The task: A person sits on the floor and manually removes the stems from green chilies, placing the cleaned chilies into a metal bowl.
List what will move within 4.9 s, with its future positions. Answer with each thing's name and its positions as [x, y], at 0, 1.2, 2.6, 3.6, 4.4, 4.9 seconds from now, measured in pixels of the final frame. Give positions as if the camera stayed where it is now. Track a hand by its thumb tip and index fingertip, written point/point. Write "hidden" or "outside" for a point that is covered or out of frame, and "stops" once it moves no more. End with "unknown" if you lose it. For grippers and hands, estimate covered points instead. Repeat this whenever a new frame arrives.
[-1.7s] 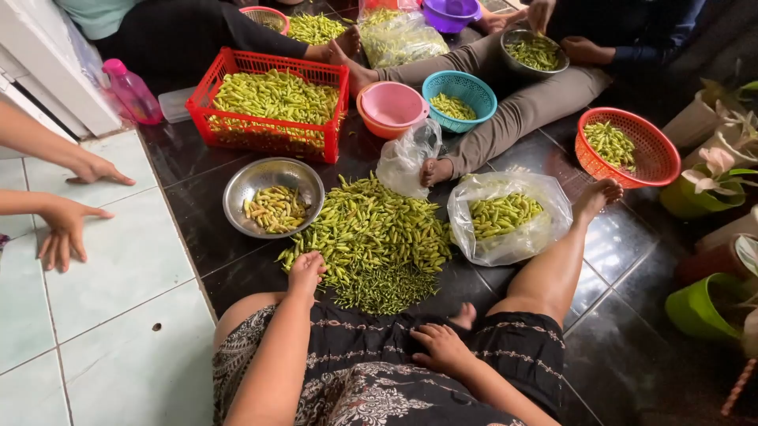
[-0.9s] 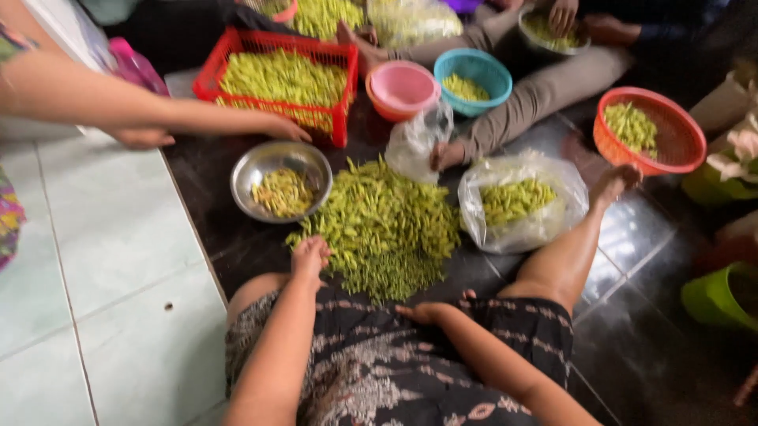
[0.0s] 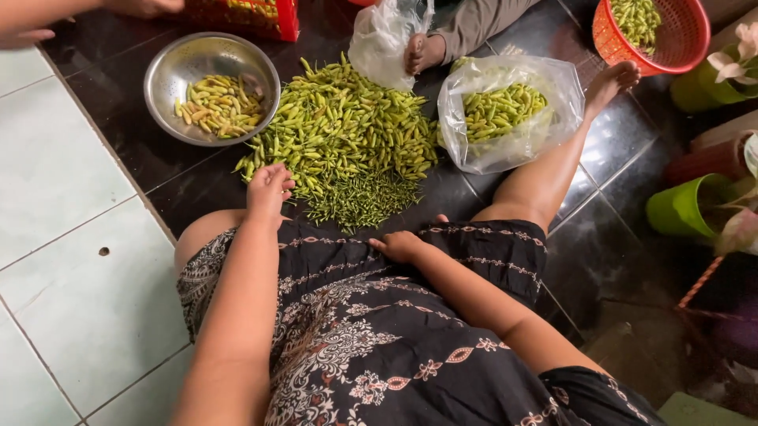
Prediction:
handful of green chilies: hidden hidden [318, 146] [307, 148] [326, 154] [301, 140]
left hand: [283, 170]/[283, 167] [271, 120]/[274, 121] [318, 143]/[315, 111] [309, 135]/[317, 132] [331, 158]/[327, 160] [304, 130]/[307, 133]
right hand: [370, 241]/[387, 248] [326, 113]/[321, 103] [320, 134]/[321, 135] [337, 109]/[335, 96] [329, 147]/[333, 151] [355, 166]/[354, 159]

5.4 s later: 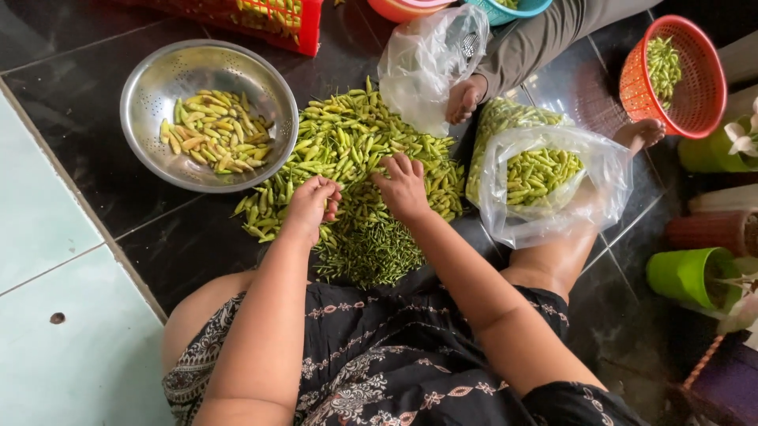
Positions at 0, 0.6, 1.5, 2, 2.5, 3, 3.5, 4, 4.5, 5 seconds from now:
handful of green chilies: [328, 202] [369, 223] [355, 220] [349, 210] [359, 209] [360, 221] [353, 218] [352, 208] [355, 214] [353, 214]
left hand: [333, 186]/[338, 188] [369, 228]/[368, 223] [359, 231]/[355, 230] [353, 218]/[357, 215] [375, 222]/[370, 211] [365, 233]/[363, 234] [363, 212]/[363, 218] [370, 206]/[368, 210] [371, 221]/[367, 219] [363, 222]/[364, 221]
right hand: [377, 176]/[375, 177] [370, 224]/[375, 227] [368, 219]/[377, 233] [391, 174]/[398, 168] [387, 202]/[389, 205] [384, 214]/[385, 221] [415, 177]/[419, 182] [394, 209]/[397, 208] [377, 222]/[382, 224] [393, 234]/[395, 223]

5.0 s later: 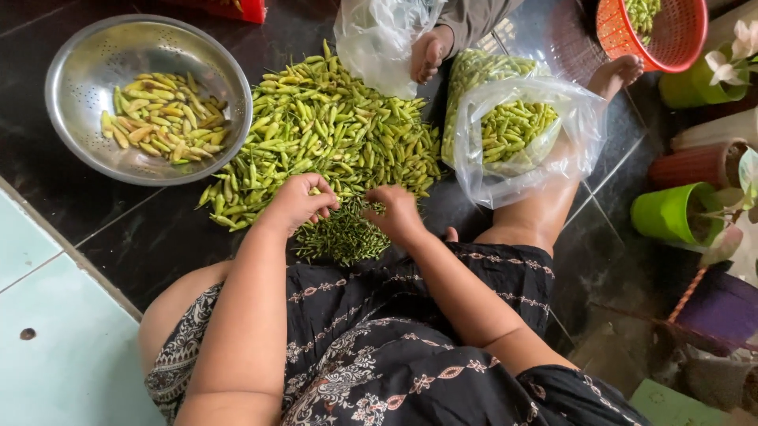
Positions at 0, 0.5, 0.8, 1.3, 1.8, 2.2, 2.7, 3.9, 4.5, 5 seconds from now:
handful of green chilies: [321, 193] [317, 194] [319, 195] [341, 198] [336, 202] [329, 194] [317, 199] [320, 200] [314, 204] [329, 189]
left hand: [333, 200]/[333, 199] [326, 202]/[336, 195] [329, 201]/[337, 195] [346, 205]/[343, 202] [343, 205]/[337, 208] [335, 195]/[330, 197] [328, 186]/[335, 182] [331, 212]/[330, 209] [332, 188]/[332, 193] [350, 195]/[345, 190]
right hand: [367, 209]/[368, 198] [419, 181]/[423, 173] [419, 168]/[423, 163] [355, 203]/[356, 197] [355, 200]/[362, 209] [361, 207]/[368, 204] [410, 167]/[416, 168] [356, 200]/[360, 203] [397, 163]/[403, 167] [346, 200]/[350, 199]

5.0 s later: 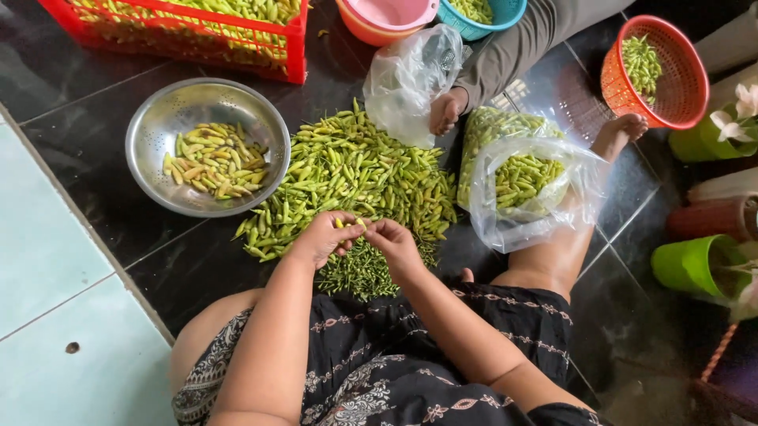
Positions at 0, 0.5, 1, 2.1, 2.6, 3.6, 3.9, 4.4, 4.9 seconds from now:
handful of green chilies: [347, 224] [350, 238] [350, 239] [341, 221] [346, 229] [335, 215] [341, 217] [330, 207] [278, 190]
left hand: [366, 228]/[362, 224] [366, 253]/[363, 246] [366, 249]/[360, 254] [355, 227]/[354, 220] [356, 242]/[352, 244] [348, 216]/[346, 208] [355, 224]/[349, 219] [346, 209]/[345, 207] [277, 176]/[273, 177]
right hand: [362, 234]/[366, 233] [361, 241]/[365, 240] [368, 235]/[368, 238] [367, 214]/[370, 212] [365, 223]/[368, 229] [366, 195]/[367, 196] [355, 212]/[359, 213] [389, 198]/[390, 197] [338, 196]/[337, 188]

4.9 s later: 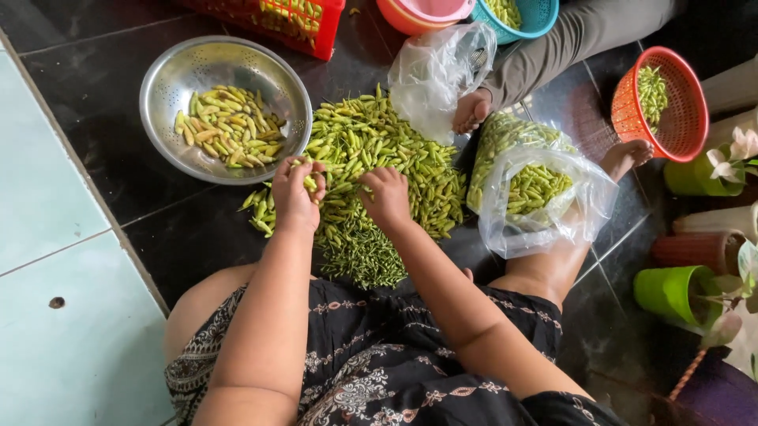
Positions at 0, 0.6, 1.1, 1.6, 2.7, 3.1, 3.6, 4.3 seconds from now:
handful of green chilies: [307, 176] [333, 193] [351, 203] [340, 200] hidden hidden hidden hidden
left hand: [308, 161]/[304, 162] [342, 179]/[339, 177] [371, 204]/[364, 204] [359, 191]/[351, 192] [592, 157]/[548, 159] [425, 201]/[414, 196] [337, 189]/[334, 190] [352, 191]/[348, 191]
right hand: [359, 190]/[361, 182] [382, 175]/[382, 175] [378, 195]/[379, 194] [398, 228]/[395, 222] [447, 291]/[446, 284] [454, 249]/[452, 238] [428, 210]/[445, 201] [457, 197]/[458, 185]

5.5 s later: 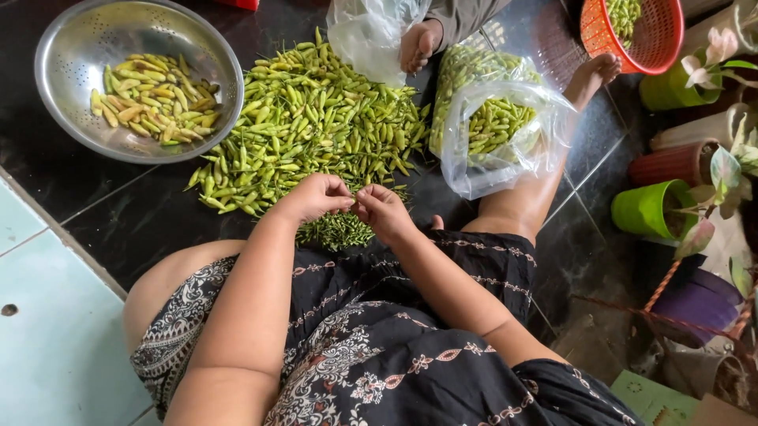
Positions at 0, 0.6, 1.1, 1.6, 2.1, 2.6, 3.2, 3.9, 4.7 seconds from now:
handful of green chilies: [353, 202] [344, 195] [320, 177] [350, 193] [345, 198] [326, 198] [336, 189] [343, 202] [331, 194]
left hand: [350, 204]/[351, 202] [344, 196]/[347, 197] [332, 168]/[329, 174] [348, 202]/[348, 193] [348, 206]/[346, 203] [334, 186]/[342, 187] [344, 190]/[343, 189] [352, 214]/[353, 212] [346, 190]/[344, 193]
right hand: [357, 192]/[361, 196] [381, 182]/[383, 186] [366, 187]/[372, 186] [359, 192]/[358, 188] [353, 196]/[356, 202] [399, 188]/[398, 184] [391, 202]/[387, 193] [354, 199]/[361, 200] [395, 174]/[404, 166]

